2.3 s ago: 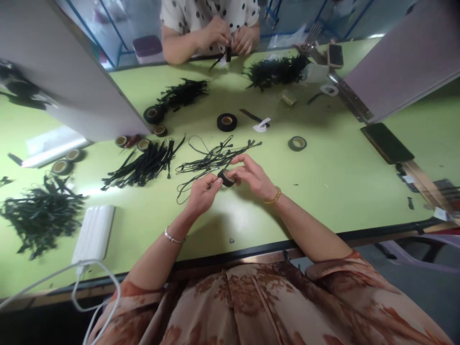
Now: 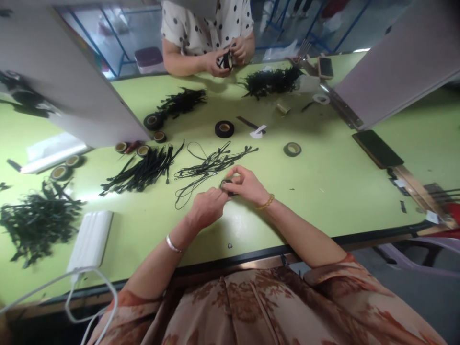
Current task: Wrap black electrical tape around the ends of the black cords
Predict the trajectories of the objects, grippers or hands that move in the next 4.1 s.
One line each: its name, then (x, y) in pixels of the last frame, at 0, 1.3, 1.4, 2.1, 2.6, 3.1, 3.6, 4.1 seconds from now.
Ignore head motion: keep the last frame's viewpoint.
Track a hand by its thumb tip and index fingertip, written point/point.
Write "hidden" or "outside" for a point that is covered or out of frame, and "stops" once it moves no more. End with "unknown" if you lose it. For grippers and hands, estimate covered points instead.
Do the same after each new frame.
black cord: hidden (218, 193) (217, 194) (209, 197) (209, 196) (208, 196) (208, 195) (220, 198)
left hand: (227, 198)/(223, 202) (225, 193)/(224, 195) (226, 195)/(225, 197) (214, 178)/(211, 187) (222, 190)/(222, 195) (227, 195)/(225, 203) (214, 182)/(208, 190) (228, 196)/(222, 205)
right hand: (221, 187)/(229, 179) (227, 176)/(223, 176) (223, 185)/(225, 177) (226, 192)/(232, 181) (225, 175)/(225, 175) (227, 179)/(241, 172) (225, 185)/(231, 183) (222, 182)/(231, 172)

